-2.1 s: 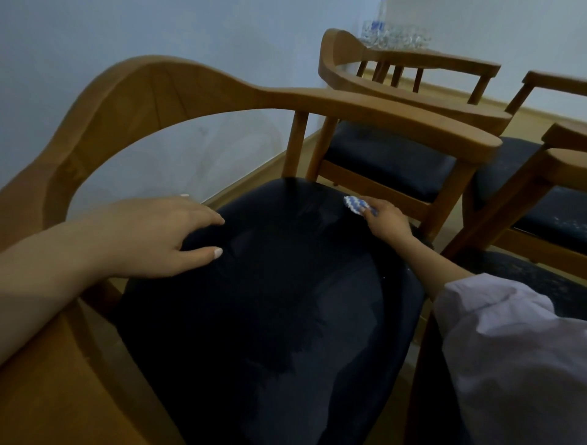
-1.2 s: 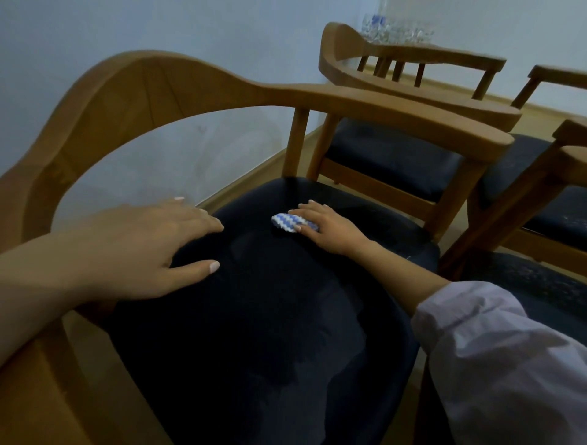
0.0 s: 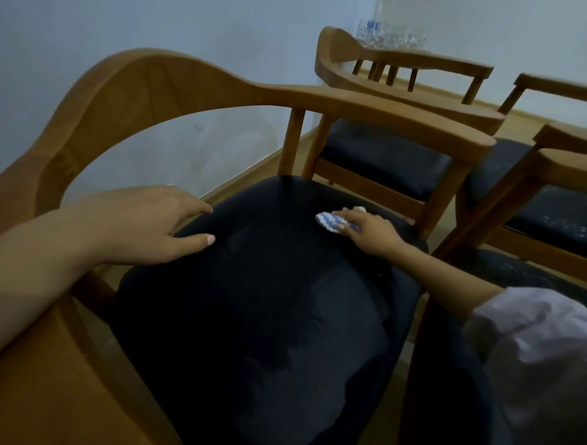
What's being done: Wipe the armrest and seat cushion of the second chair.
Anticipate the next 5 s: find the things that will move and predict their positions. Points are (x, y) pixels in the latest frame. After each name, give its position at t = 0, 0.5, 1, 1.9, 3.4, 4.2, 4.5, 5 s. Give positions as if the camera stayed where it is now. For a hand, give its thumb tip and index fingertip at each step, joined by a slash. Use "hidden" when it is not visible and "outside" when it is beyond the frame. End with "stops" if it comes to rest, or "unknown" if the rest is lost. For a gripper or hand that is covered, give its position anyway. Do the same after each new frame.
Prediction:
blue and white striped cloth: (335, 221) (308, 298) (326, 283) (379, 247) (400, 247) (378, 324) (380, 304) (403, 256)
left hand: (223, 236)/(227, 206) (222, 251)/(228, 217) (215, 262)/(229, 222) (236, 261)/(252, 217) (231, 273)/(250, 227) (222, 271)/(235, 225) (224, 272)/(236, 224) (220, 265)/(227, 221)
right hand: (339, 223)/(333, 210) (313, 308)/(298, 283) (335, 290)/(323, 267) (386, 253)/(378, 235) (407, 253)/(404, 234) (386, 339)/(376, 302) (390, 315)/(381, 280) (408, 267)/(408, 243)

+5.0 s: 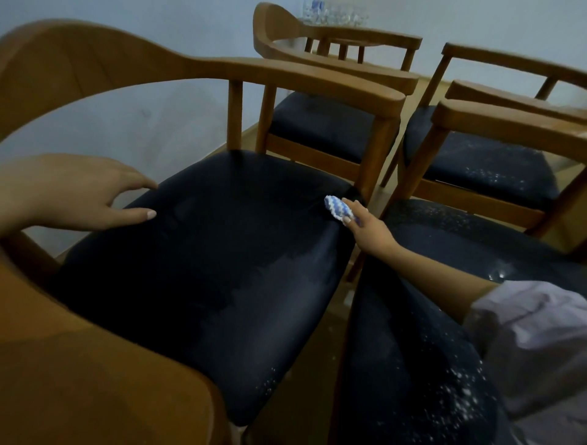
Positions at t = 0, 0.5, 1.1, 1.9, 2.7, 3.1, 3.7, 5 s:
blue and white striped cloth: (339, 208) (311, 258) (248, 349) (292, 310) (277, 347) (285, 338) (296, 326) (224, 346)
left hand: (144, 206)/(164, 183) (152, 212)/(160, 180) (231, 293)/(246, 229) (238, 277)/(235, 220) (247, 267)/(236, 216) (241, 279)/(239, 217) (241, 278)/(237, 221) (237, 277)/(238, 224)
right hand: (344, 217)/(344, 196) (315, 268)/(302, 243) (250, 374)/(219, 347) (302, 319)/(277, 297) (286, 365)/(257, 344) unknown

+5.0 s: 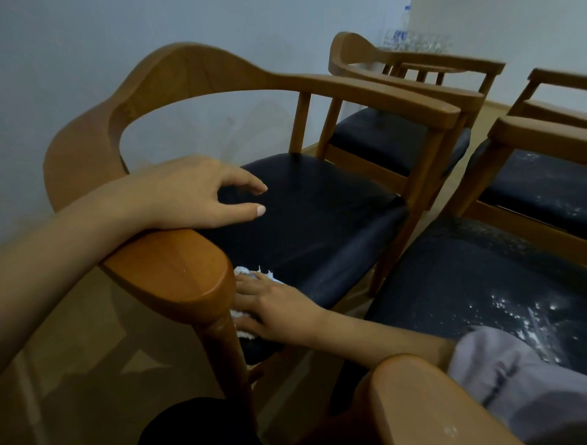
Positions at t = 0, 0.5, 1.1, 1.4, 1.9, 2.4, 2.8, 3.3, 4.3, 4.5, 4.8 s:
blue and white striped cloth: (249, 295) (293, 253) (316, 235) (274, 266) (310, 229) (353, 196) (307, 222) (250, 273) (391, 209) (416, 183) (486, 112)
left hand: (264, 211)/(276, 186) (268, 209)/(280, 192) (265, 212)/(285, 181) (268, 211)/(287, 179) (269, 211)/(291, 176) (263, 212)/(295, 170) (265, 208)/(287, 168) (272, 210)/(287, 163) (290, 216)/(293, 165) (330, 208)/(325, 154) (423, 105)/(390, 60)
right hand: (230, 317)/(220, 299) (294, 255)/(288, 238) (312, 238)/(311, 223) (273, 272)/(264, 253) (309, 229)/(307, 214) (354, 194)/(358, 188) (306, 222)/(306, 212) (249, 272)/(240, 253) (396, 205)/(395, 195) (424, 176)/(418, 167) (498, 98)/(477, 91)

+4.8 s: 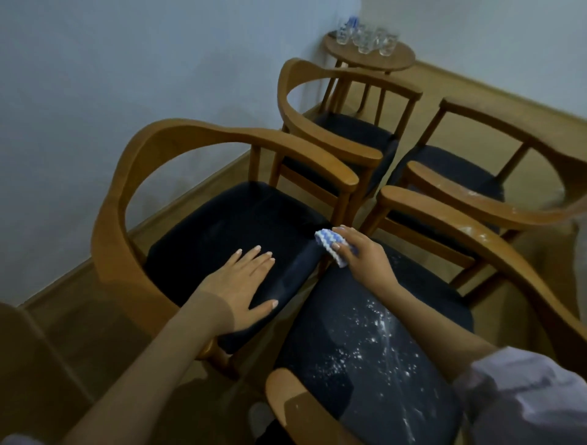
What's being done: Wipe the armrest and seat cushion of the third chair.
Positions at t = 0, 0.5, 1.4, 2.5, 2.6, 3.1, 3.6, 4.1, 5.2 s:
blue and white striped cloth: (333, 245) (383, 240) (472, 262) (438, 384) (425, 394) (338, 397) (263, 391) (296, 422) outside
left hand: (278, 295)/(276, 249) (319, 324)/(301, 251) (434, 373)/(371, 284) outside/(317, 443) outside outside outside outside/(241, 439) (356, 432)/(299, 407)
right hand: (336, 242)/(333, 228) (390, 237)/(383, 219) (485, 259)/(462, 239) (447, 384)/(421, 358) (433, 396)/(406, 369) (341, 402)/(325, 377) (266, 394)/(251, 366) (302, 434)/(280, 403) outside

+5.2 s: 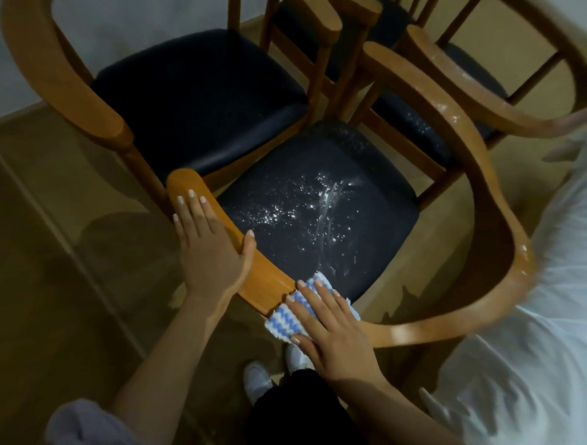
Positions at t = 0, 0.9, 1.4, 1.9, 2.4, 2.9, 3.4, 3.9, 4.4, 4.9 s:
blue and white striped cloth: (305, 312) (301, 310) (393, 334) (411, 332) (458, 319) (504, 285) (495, 298) (516, 280) (520, 260) (521, 268)
left hand: (248, 229)/(198, 198) (248, 228)/(198, 196) (252, 230)/(202, 196) (252, 232)/(200, 199) (245, 232)/(201, 209) (295, 260)/(254, 241) (306, 274)/(266, 255) (309, 277)/(265, 258) (309, 266)/(269, 252) (307, 265)/(269, 251)
right hand: (294, 331)/(290, 293) (285, 320)/(286, 285) (382, 346)/(376, 312) (405, 351)/(393, 316) (451, 340)/(439, 306) (502, 297)/(486, 268) (493, 314)/(476, 284) (517, 284)/(497, 262) (532, 257)/(507, 238) (528, 267)/(506, 247)

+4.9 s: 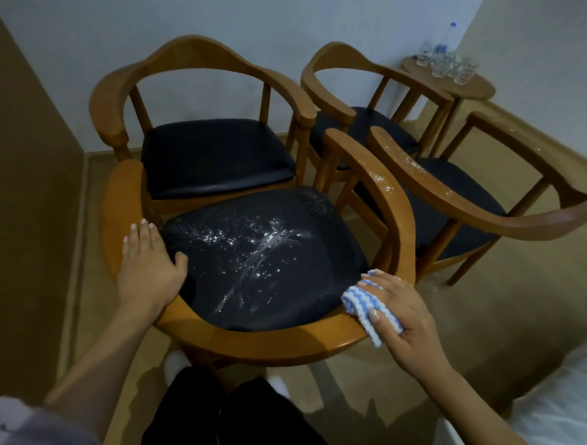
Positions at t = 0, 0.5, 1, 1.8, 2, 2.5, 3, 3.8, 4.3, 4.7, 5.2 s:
blue and white striped cloth: (370, 306) (396, 253) (390, 254) (385, 209) (383, 198) (384, 212) (377, 194) (350, 164) (366, 182) (352, 165) (334, 150)
left hand: (178, 248)/(147, 220) (182, 247)/(149, 221) (180, 246)/(144, 222) (177, 259)/(151, 234) (179, 260)/(148, 240) (199, 240)/(167, 208) (262, 223)/(257, 199) (254, 229)/(242, 217) (256, 227)/(246, 207) (265, 228)/(254, 209) (266, 233)/(254, 215)
right hand: (372, 303)/(359, 278) (399, 253)/(385, 240) (392, 257)/(383, 236) (381, 210)/(396, 187) (379, 199)/(393, 180) (380, 213)/(390, 189) (373, 193)/(384, 173) (346, 164)/(357, 144) (361, 185)/(377, 161) (346, 166)/(362, 145) (331, 152)/(342, 131)

